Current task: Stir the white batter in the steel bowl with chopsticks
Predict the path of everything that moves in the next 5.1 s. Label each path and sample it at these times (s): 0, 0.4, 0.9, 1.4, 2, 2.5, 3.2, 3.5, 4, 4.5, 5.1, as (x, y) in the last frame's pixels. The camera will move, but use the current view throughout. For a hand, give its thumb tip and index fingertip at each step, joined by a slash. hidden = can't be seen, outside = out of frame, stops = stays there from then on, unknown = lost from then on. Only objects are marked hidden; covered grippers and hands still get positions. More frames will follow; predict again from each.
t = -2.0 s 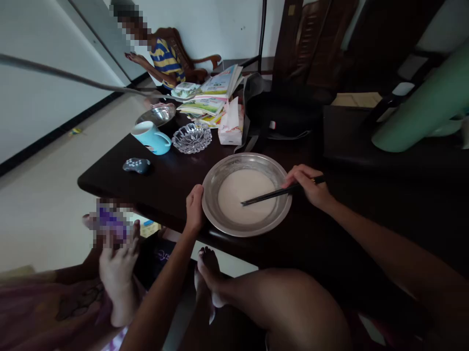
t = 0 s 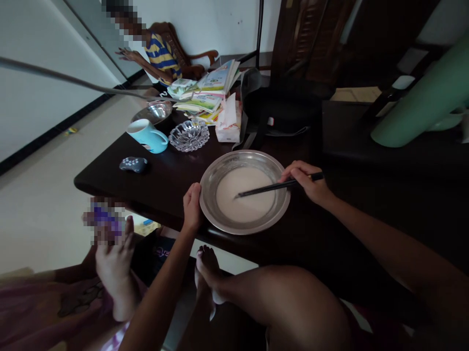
pair of black chopsticks: (281, 185) (288, 178) (292, 187) (285, 180) (283, 190) (295, 183) (285, 189) (287, 188) (292, 179) (281, 189) (285, 189)
right hand: (294, 168)/(286, 175) (301, 163)/(292, 171) (308, 161)/(295, 169) (298, 166)/(289, 171) (300, 166)/(288, 174) (310, 158)/(296, 169) (299, 164)/(289, 173) (301, 163)/(290, 173) (304, 161)/(293, 171) (294, 168)/(286, 176) (300, 165)/(289, 175)

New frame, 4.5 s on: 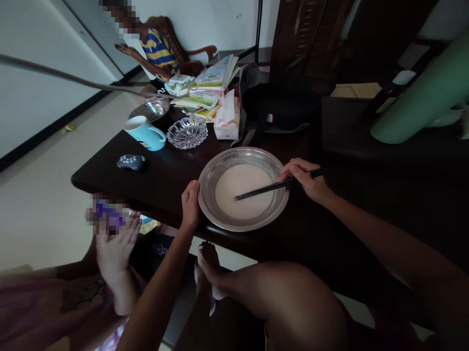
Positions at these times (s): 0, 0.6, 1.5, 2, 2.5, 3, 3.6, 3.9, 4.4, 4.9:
pair of black chopsticks: (279, 185) (283, 186) (289, 182) (280, 179) (288, 182) (282, 176) (279, 180) (278, 182) (288, 180) (282, 178)
right hand: (292, 165)/(284, 173) (298, 162)/(287, 172) (302, 159)/(291, 168) (293, 164)/(286, 169) (301, 158)/(290, 168) (293, 162)/(286, 171) (292, 164)/(285, 174) (290, 166)/(284, 176) (300, 158)/(290, 169) (294, 163)/(285, 171)

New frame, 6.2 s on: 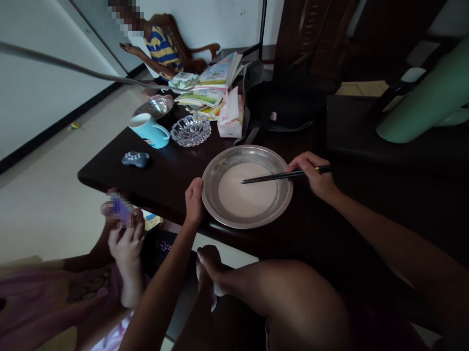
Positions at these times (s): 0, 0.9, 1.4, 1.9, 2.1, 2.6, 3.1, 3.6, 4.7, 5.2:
pair of black chopsticks: (287, 175) (282, 180) (295, 179) (284, 179) (291, 184) (287, 174) (294, 181) (287, 174) (295, 179) (284, 179)
right hand: (298, 160)/(290, 169) (295, 165)/(288, 177) (308, 156)/(296, 168) (297, 165)/(289, 174) (305, 158)/(293, 170) (300, 160)/(291, 172) (310, 156)/(297, 169) (301, 161)/(291, 170) (311, 156)/(299, 167) (298, 163)/(290, 171)

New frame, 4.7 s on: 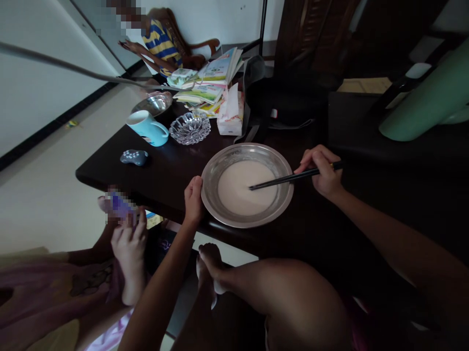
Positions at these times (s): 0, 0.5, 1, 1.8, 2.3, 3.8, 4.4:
pair of black chopsticks: (295, 176) (283, 177) (296, 177) (282, 177) (298, 178) (286, 173) (281, 179)
right hand: (311, 153)/(299, 164) (298, 160)/(290, 169) (311, 152)/(298, 164) (296, 161)/(288, 170) (315, 151)/(300, 164) (299, 159)/(290, 171) (295, 162)/(287, 172)

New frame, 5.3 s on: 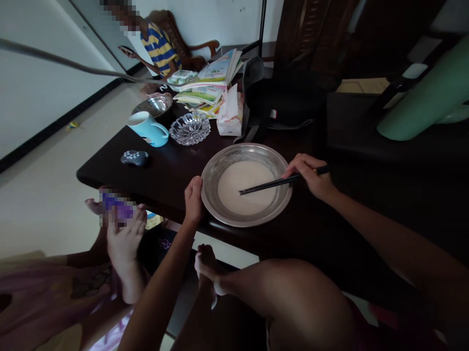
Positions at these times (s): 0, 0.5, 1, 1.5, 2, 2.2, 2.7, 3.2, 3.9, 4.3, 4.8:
pair of black chopsticks: (284, 181) (294, 173) (281, 177) (294, 178) (284, 174) (288, 181) (291, 173) (285, 182) (281, 181) (287, 173) (287, 181)
right hand: (298, 159)/(289, 170) (308, 152)/(295, 164) (295, 162)/(287, 172) (307, 152)/(296, 165) (297, 158)/(290, 172) (302, 156)/(292, 171) (303, 155)/(295, 171) (297, 159)/(289, 172) (295, 163)/(287, 171) (301, 157)/(289, 162) (300, 159)/(290, 167)

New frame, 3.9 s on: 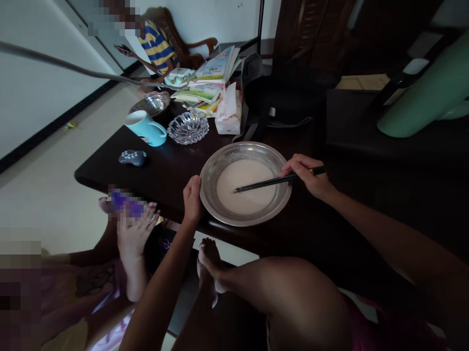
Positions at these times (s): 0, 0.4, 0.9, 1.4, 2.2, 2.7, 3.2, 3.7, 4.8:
pair of black chopsticks: (280, 180) (287, 172) (286, 181) (290, 170) (288, 180) (287, 171) (284, 180) (292, 170) (286, 179)
right hand: (294, 162)/(287, 170) (301, 156)/(289, 161) (300, 158)/(289, 166) (303, 153)/(293, 162) (302, 155)/(292, 165) (300, 155)/(291, 164) (297, 157)/(288, 166) (302, 153)/(292, 162) (300, 156)/(291, 167)

